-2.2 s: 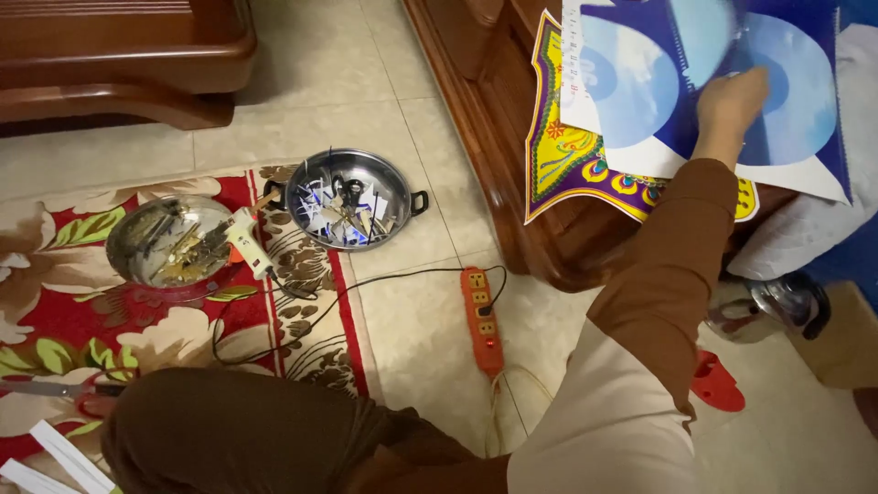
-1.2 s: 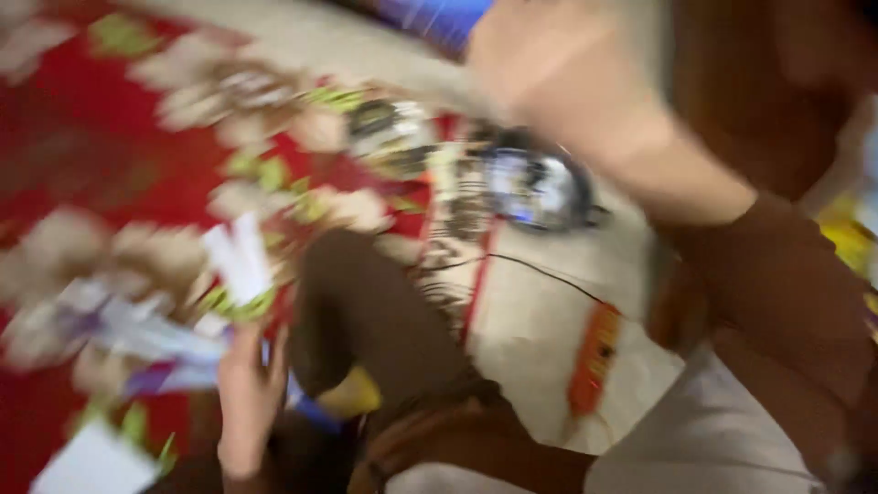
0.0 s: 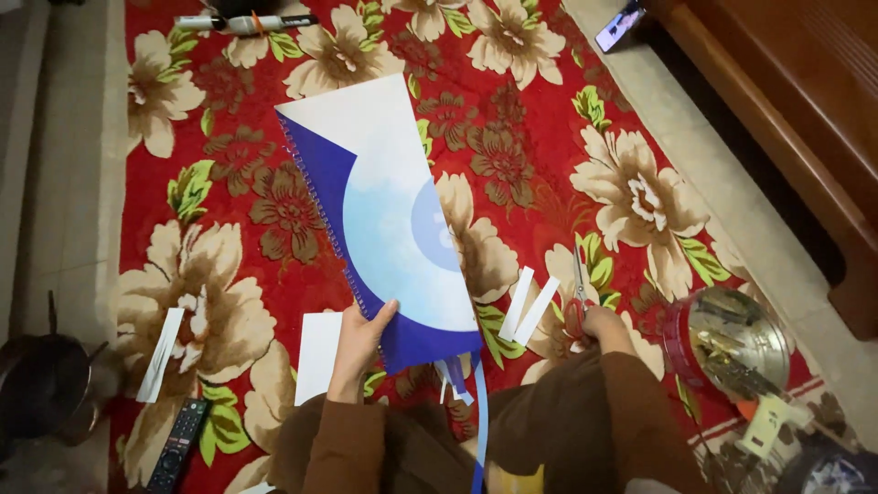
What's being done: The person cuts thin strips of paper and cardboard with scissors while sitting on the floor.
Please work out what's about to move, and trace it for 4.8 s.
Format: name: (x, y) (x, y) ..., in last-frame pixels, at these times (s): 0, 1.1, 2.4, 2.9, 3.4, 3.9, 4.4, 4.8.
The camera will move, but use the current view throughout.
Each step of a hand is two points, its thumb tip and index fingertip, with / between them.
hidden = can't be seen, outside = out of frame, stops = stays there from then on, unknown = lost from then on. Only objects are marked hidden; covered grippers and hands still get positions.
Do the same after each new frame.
blue and white calendar sheet: (388, 222) (349, 203) (352, 195) (363, 194) (386, 177) (389, 176) (377, 181) (397, 190)
red-handled scissors: (579, 295) (498, 422) (463, 381) (470, 380) (470, 376) (467, 366) (468, 364) (473, 360)
left hand: (398, 303)/(391, 320) (349, 282)/(343, 290) (346, 281)/(339, 288) (356, 280)/(350, 291) (373, 277)/(368, 287) (374, 275)/(369, 288) (375, 280)/(370, 293) (382, 281)/(376, 295)
right hand: (581, 338)/(589, 332) (477, 441)/(465, 406) (438, 400)/(444, 358) (444, 393)/(445, 370) (452, 382)/(447, 372) (449, 377)/(460, 348) (456, 374)/(446, 346) (457, 362)/(450, 349)

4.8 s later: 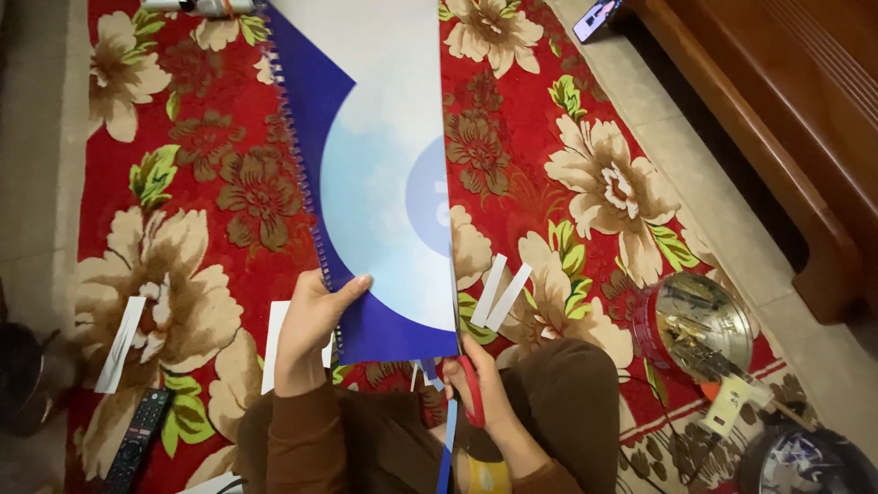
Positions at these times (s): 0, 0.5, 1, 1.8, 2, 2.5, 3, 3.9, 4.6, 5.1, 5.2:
blue and white calendar sheet: (373, 185) (381, 189) (400, 202) (408, 205) (422, 218) (424, 219) (429, 230) (444, 244) (442, 264) (449, 274) (448, 274)
red-handled scissors: (462, 354) (464, 349) (469, 341) (471, 332) (482, 316) (484, 315) (496, 294) (513, 282) (525, 275) (535, 264) (534, 261)
left hand: (363, 280)/(357, 295) (370, 287)/(359, 303) (377, 289)/(373, 301) (384, 294)/(373, 309) (389, 300)/(385, 310) (393, 301)/(389, 312) (399, 308)/(395, 320) (403, 318)/(393, 329) (403, 329)/(386, 339) (401, 339)/(384, 349) (402, 338)/(386, 347)
right hand: (444, 359)/(437, 346) (443, 358)/(438, 346) (459, 352)/(444, 335) (452, 338)/(453, 342) (471, 329)/(462, 293) (465, 319)/(461, 298) (479, 298)/(473, 285) (498, 286)/(488, 282) (508, 280)/(498, 262) (526, 266)/(506, 247) (524, 261)/(504, 247)

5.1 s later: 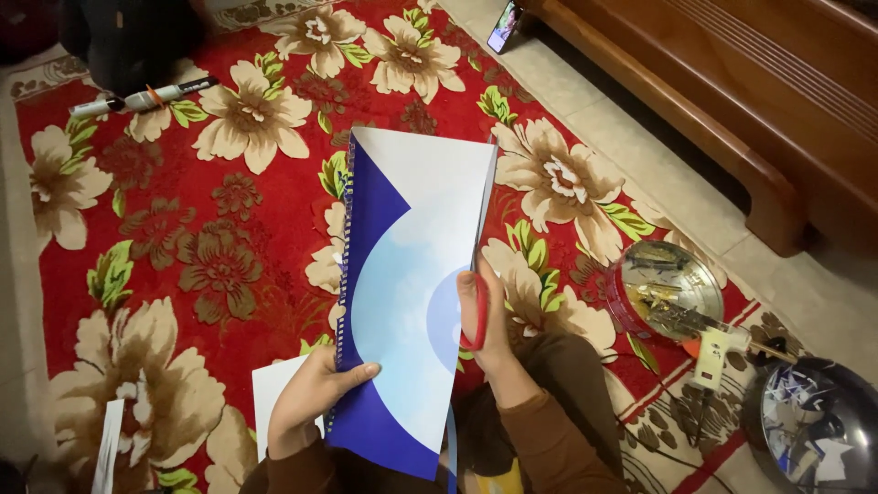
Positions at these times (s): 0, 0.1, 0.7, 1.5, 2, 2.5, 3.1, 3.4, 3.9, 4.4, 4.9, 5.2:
blue and white calendar sheet: (407, 298) (406, 298) (395, 283) hidden hidden hidden (245, 240) (245, 245) (268, 240) (269, 241) (275, 242) (287, 239)
red-handled scissors: (476, 269) (474, 266) (472, 246) hidden hidden hidden (472, 379) (456, 393) (437, 387) stops
left hand: (375, 373)/(360, 386) (375, 371)/(361, 384) (370, 353)/(368, 348) (71, 451)/(50, 430) unknown
right hand: (464, 272)/(450, 260) (462, 269)/(448, 260) (463, 253)/(453, 248) (753, 369)/(722, 324) unknown

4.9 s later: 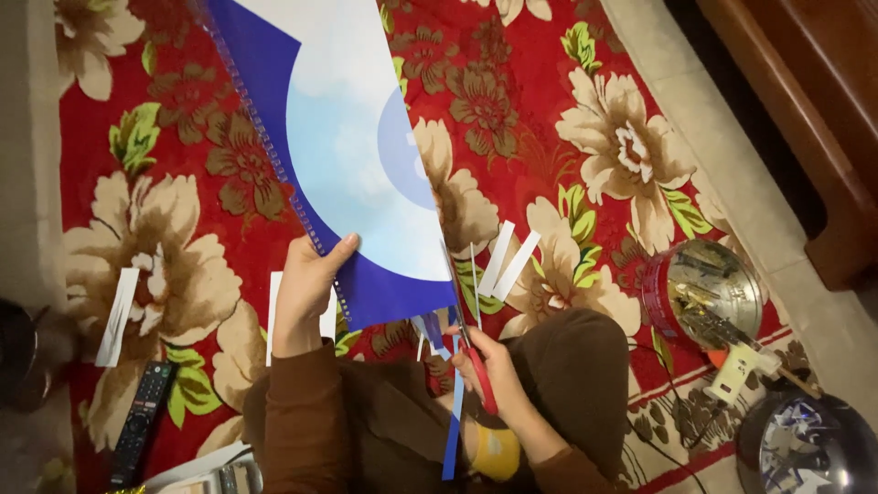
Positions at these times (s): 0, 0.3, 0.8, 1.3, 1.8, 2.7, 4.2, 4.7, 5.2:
blue and white calendar sheet: (346, 151) (358, 151) (377, 161) (407, 177) (414, 186) (442, 220) (467, 241) (467, 261) (457, 256)
red-handled scissors: (468, 343) (471, 345) (468, 336) (475, 325) (478, 320) (492, 294) (528, 262) (534, 256) (528, 252)
left hand: (350, 241)/(353, 249) (363, 241)/(365, 251) (372, 243)/(365, 262) (388, 254)/(390, 265) (393, 256)/(397, 264) (422, 272)/(408, 291) (425, 295)/(415, 307) (422, 306)/(415, 312) (418, 311)/(420, 307)
right hand: (452, 361)/(446, 332) (454, 357)/(450, 342) (451, 342)/(445, 326) (467, 332)/(449, 312) (468, 327)/(454, 320) (485, 294)/(463, 284) (514, 263)/(503, 260) (521, 257)/(511, 243) (514, 253)/(502, 252)

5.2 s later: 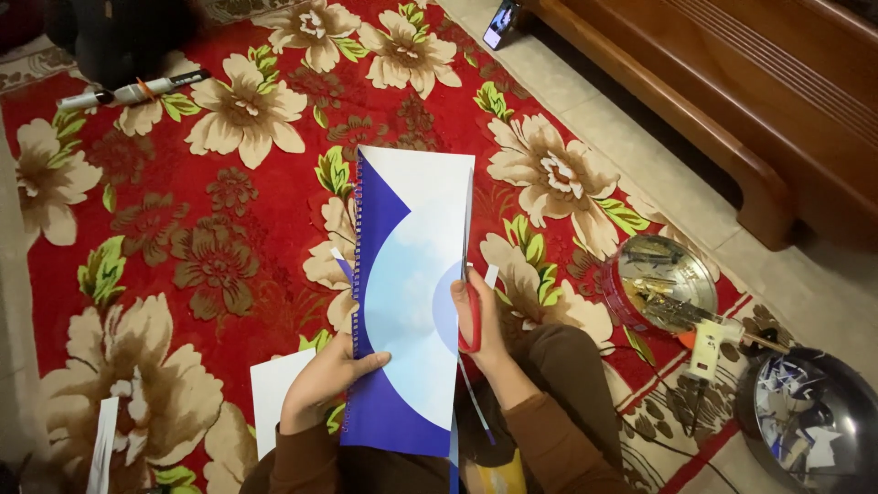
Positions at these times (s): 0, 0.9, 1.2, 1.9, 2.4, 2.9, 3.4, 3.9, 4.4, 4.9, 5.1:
blue and white calendar sheet: (409, 299) (412, 297) (386, 275) (230, 264) (242, 263) (250, 264) (256, 260) (285, 258) (317, 259) (344, 270) (340, 274)
red-handled scissors: (466, 277) (467, 260) (471, 255) (416, 385) (413, 383) (411, 384) (416, 385) (419, 380) (416, 365) (418, 347) (414, 346)
left hand: (383, 360)/(387, 357) (388, 354)/(385, 361) (382, 340)/(372, 353) (279, 327)/(271, 339) (281, 326)/(275, 335) (287, 328)/(281, 339) (292, 323)/(287, 336) (313, 327)/(307, 337) (329, 330)/(325, 341) (343, 338)/(335, 351) (344, 337)/(335, 350)
right hand: (452, 281)/(446, 284) (454, 260)/(453, 276) (461, 252)/(455, 255) (407, 408)/(399, 380) (406, 408)/(399, 384) (399, 408)/(394, 384) (404, 400)/(405, 389) (400, 388)/(401, 384) (401, 368)/(399, 374) (410, 353)/(412, 363) (399, 347)/(404, 363)

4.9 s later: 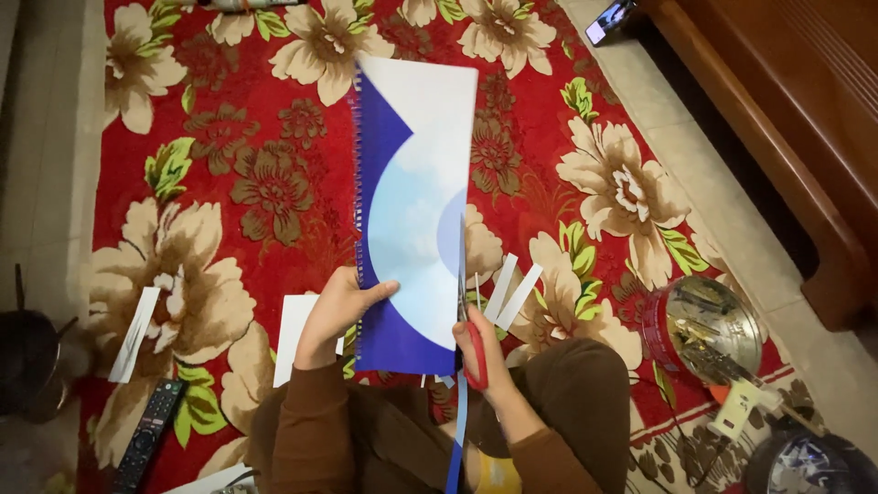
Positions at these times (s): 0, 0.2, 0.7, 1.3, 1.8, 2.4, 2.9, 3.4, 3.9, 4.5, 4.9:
blue and white calendar sheet: (414, 222) (410, 224) (415, 231) (445, 246) (449, 261) (451, 281) (451, 277) (336, 210) (248, 198) (303, 208) (300, 204)
red-handled scissors: (465, 316) (465, 314) (470, 297) (499, 277) (508, 263) (514, 253) (514, 250) (564, 225) (468, 325) (428, 366) (429, 363)
left hand: (398, 288)/(387, 299) (399, 288)/(388, 298) (401, 295)/(390, 305) (417, 305)/(405, 314) (417, 313)/(406, 321) (420, 329)/(411, 336) (424, 326)/(413, 336) (353, 292)/(338, 311) (299, 277)/(288, 287) (329, 278)/(317, 286) (329, 273)/(317, 283)
right hand: (458, 320)/(454, 330) (452, 311)/(450, 328) (454, 284)/(456, 310) (488, 263)/(482, 281) (501, 257)/(489, 266) (504, 248)/(492, 246) (503, 240)/(494, 260) (566, 225)/(545, 226) (473, 318)/(455, 327) (414, 390)/(410, 364) (415, 381)/(413, 364)

